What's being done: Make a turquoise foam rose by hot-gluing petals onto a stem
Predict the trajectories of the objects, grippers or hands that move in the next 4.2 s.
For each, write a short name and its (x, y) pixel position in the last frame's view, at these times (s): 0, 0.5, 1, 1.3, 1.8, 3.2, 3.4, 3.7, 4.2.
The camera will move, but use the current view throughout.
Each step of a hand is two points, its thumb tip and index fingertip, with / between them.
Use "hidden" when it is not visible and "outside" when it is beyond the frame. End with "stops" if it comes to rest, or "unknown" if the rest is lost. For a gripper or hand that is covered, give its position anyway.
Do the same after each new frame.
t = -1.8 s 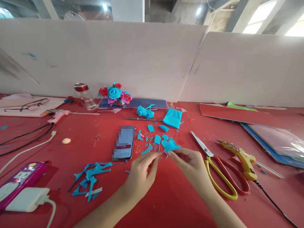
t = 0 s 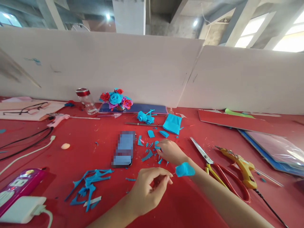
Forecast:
turquoise foam rose on a stem: (184, 170) (179, 163) (180, 163) (179, 163) (178, 161) (171, 154) (171, 155) (171, 155) (173, 156)
yellow hot glue gun: (241, 164) (241, 164) (241, 164) (241, 164) (241, 164) (256, 174) (240, 177) (230, 173) (212, 180)
turquoise foam petal: hidden hidden hidden hidden (176, 153) (184, 180) stops
left hand: (167, 176)/(172, 179) (164, 170)/(170, 171) (165, 170)/(169, 173) (164, 170)/(169, 173) (163, 169)/(168, 171) (162, 164)/(165, 166) (164, 165)/(166, 169) (164, 165)/(166, 170) (164, 165)/(167, 171)
right hand: (157, 149)/(159, 152) (158, 149)/(158, 146) (162, 146)/(163, 152) (162, 143)/(161, 148) (183, 155)/(176, 153) (249, 173)/(244, 175) (220, 188)/(226, 187) (214, 178)/(215, 184) (195, 180)/(196, 180)

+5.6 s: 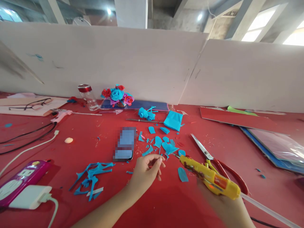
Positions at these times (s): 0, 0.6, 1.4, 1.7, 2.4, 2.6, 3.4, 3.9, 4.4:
turquoise foam rose on a stem: (170, 149) (170, 149) (168, 146) (168, 147) (171, 151) (169, 150) (171, 156) stops
yellow hot glue gun: (212, 177) (208, 176) (255, 161) (253, 163) (248, 165) stops
turquoise foam petal: (183, 175) (183, 175) (183, 175) (183, 175) (184, 179) (186, 175) (173, 158) stops
left hand: (163, 157)/(165, 166) (163, 158)/(165, 166) (160, 155)/(163, 163) (161, 156)/(163, 161) (162, 159)/(164, 165) (161, 159)/(164, 163) (158, 165)/(165, 162) stops
right hand: (200, 177)/(196, 175) (196, 177)/(196, 182) (245, 164)/(242, 163) unknown

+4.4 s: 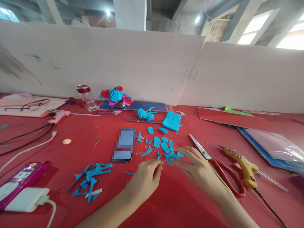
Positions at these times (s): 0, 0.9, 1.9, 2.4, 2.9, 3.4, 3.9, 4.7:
turquoise foam rose on a stem: (171, 156) (172, 158) (172, 156) (172, 157) (174, 155) (171, 150) (168, 149) (177, 160)
left hand: (158, 166)/(163, 171) (159, 168)/(166, 167) (162, 163)/(165, 170) (163, 158)/(166, 161) (167, 162)/(168, 167) (165, 159)/(167, 165) (162, 157)/(165, 160) (167, 161)/(168, 169)
right hand: (180, 162)/(172, 162) (174, 162)/(170, 163) (182, 160)/(177, 159) (225, 162)/(222, 174) (182, 168)/(178, 159) (172, 155)/(173, 158) (188, 145)/(185, 148) (156, 142)/(156, 138)

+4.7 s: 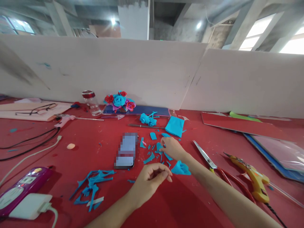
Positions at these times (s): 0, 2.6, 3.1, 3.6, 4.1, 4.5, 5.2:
yellow hot glue gun: (253, 175) (220, 192) (214, 190) (214, 191) (214, 194) (218, 199) (219, 194)
left hand: (170, 170)/(172, 178) (161, 179)/(168, 172) (162, 180)/(169, 172) (162, 182)/(169, 173) (163, 180)/(169, 173) (161, 180)/(169, 172) (163, 184)/(171, 175)
right hand: (159, 148)/(159, 143) (209, 194)/(210, 198) (205, 195)/(206, 197) (208, 196)/(208, 198) (206, 195)/(205, 201) (208, 197)/(207, 205) (211, 197)/(212, 202)

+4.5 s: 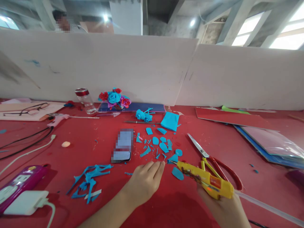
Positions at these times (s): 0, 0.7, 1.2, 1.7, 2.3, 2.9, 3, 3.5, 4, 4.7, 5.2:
turquoise foam rose on a stem: (173, 159) (173, 160) (174, 159) (173, 160) (173, 159) (174, 159) (174, 159) (174, 159) (173, 159) (173, 157) (170, 153)
yellow hot glue gun: (207, 180) (208, 176) (209, 179) (207, 178) (207, 181) (208, 182) (209, 182) (215, 186) (207, 183) (219, 186) (233, 174)
left hand: (157, 170)/(164, 162) (158, 173)/(166, 165) (158, 172)/(165, 164) (158, 173)/(165, 164) (157, 170)/(164, 163) (157, 170)/(164, 163) (157, 169)/(164, 163) (159, 167)/(165, 163) (159, 167)/(165, 163) (158, 165)/(166, 162) (157, 160)/(162, 158)
right hand: (200, 182)/(199, 190) (202, 182)/(204, 187) (204, 186)/(206, 191) (205, 184)/(205, 191) (203, 187)/(204, 196) (204, 187)/(208, 198) (204, 187)/(207, 198) (207, 188)/(205, 195) (200, 185)/(204, 197) (208, 185)/(207, 181) unknown

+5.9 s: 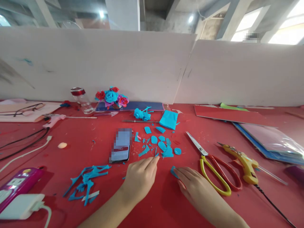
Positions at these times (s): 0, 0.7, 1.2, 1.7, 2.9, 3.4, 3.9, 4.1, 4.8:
turquoise foam rose on a stem: (168, 153) (167, 152) (167, 153) (172, 158) (169, 160) (169, 159) (172, 162) (173, 163) (175, 161)
turquoise foam petal: (174, 172) (177, 172) (172, 175) (175, 156) (170, 157) (171, 156) hidden hidden hidden
left hand: (154, 161)/(160, 158) (153, 161)/(159, 158) (153, 162)/(159, 158) (155, 167)/(162, 161) (156, 167)/(162, 163) (155, 167)/(162, 162) (157, 172)/(164, 165) (157, 173)/(164, 166) (158, 166)/(165, 162)
right hand: (182, 179)/(172, 172) (187, 173)/(174, 168) (181, 176)/(172, 177) (185, 158)/(176, 157) (179, 165)/(169, 164) (172, 162)/(168, 159) (173, 162)/(168, 162) (173, 164)/(169, 163) (185, 150)/(180, 148)

